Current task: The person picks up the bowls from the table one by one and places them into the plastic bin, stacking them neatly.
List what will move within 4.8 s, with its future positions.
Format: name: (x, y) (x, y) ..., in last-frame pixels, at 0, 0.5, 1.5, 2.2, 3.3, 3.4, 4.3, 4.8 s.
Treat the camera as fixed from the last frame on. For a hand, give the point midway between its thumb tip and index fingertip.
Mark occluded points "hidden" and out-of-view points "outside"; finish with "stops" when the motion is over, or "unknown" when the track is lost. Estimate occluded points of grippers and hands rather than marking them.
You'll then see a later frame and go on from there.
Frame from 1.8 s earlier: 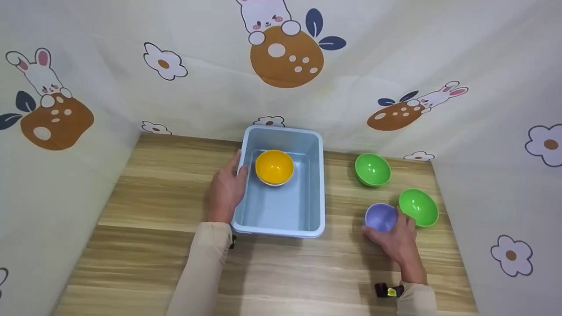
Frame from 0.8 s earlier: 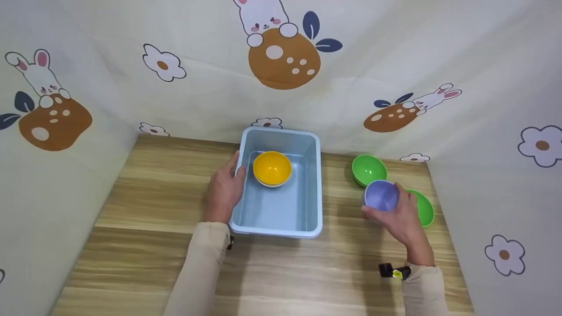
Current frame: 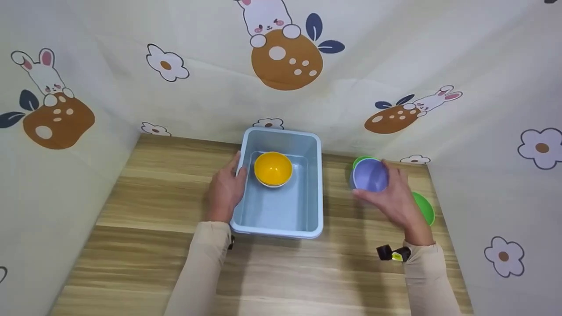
purple bowl: (370, 176) (359, 164) (322, 150) (303, 151) (287, 152) (286, 152) (277, 154) (278, 154)
right hand: (367, 177) (354, 166) (316, 151) (299, 152) (283, 154) (282, 154) (273, 155) (274, 155)

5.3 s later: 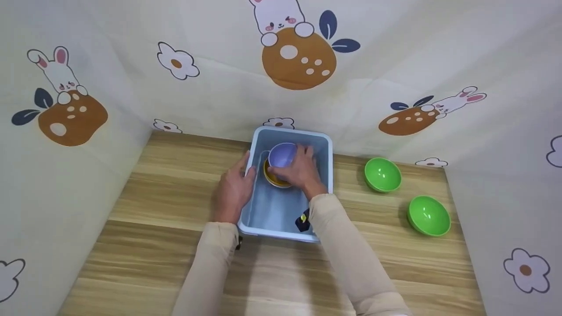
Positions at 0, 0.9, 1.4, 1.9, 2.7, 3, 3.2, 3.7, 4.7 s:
right hand: (280, 158) (276, 161) (275, 164) (276, 164) (288, 153) (290, 147) (292, 146) (307, 151) (349, 154)

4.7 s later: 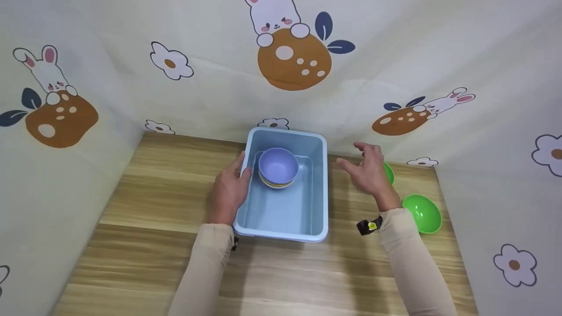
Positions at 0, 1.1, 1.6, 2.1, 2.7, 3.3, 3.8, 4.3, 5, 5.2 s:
green bowl: (387, 174) (387, 174) (374, 171) (374, 174) (372, 175) (372, 175) (371, 173) (371, 167) (360, 160) (355, 159)
right hand: (343, 154) (373, 170) (370, 174) (372, 177) (371, 179) (370, 178) (370, 174) (366, 168) (354, 160) (351, 159)

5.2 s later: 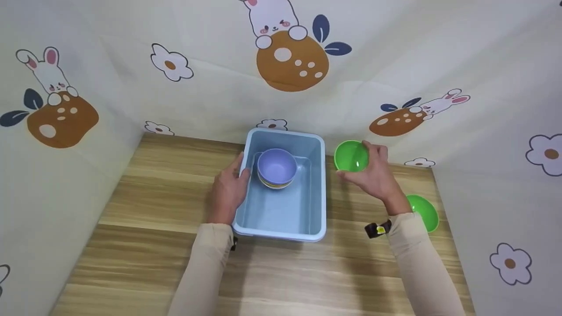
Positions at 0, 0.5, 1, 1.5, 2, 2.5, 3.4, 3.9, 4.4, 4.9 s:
green bowl: (351, 157) (343, 157) (327, 153) (312, 153) (299, 151) (287, 150) (278, 149) (281, 151) (281, 153) (278, 155)
right hand: (348, 159) (338, 159) (323, 156) (308, 154) (297, 153) (285, 153) (276, 152) (279, 153) (280, 156) (276, 159)

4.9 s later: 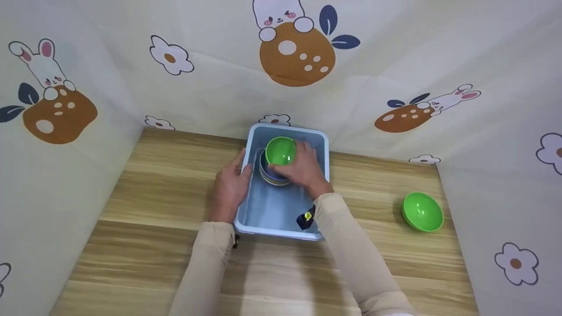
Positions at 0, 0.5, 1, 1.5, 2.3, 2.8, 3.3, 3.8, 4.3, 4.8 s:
right hand: (278, 156) (276, 158) (276, 160) (275, 161) (276, 160) (277, 157) (278, 153) (284, 144) (301, 143) (320, 149)

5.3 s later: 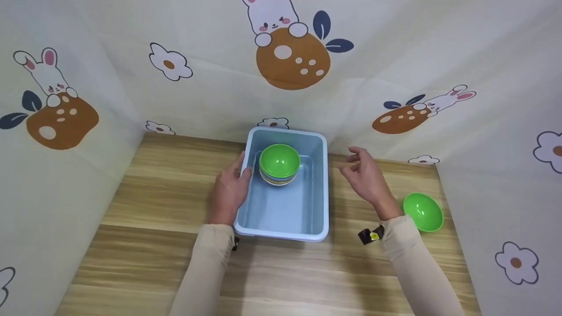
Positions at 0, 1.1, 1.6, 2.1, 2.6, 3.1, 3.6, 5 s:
green bowl: (422, 212) (422, 212) (422, 212) (422, 212) (419, 210) (418, 209) (419, 207) (415, 198)
right hand: (341, 159) (399, 179) (417, 189) (418, 200) (417, 205) (414, 206) (414, 206) (411, 196)

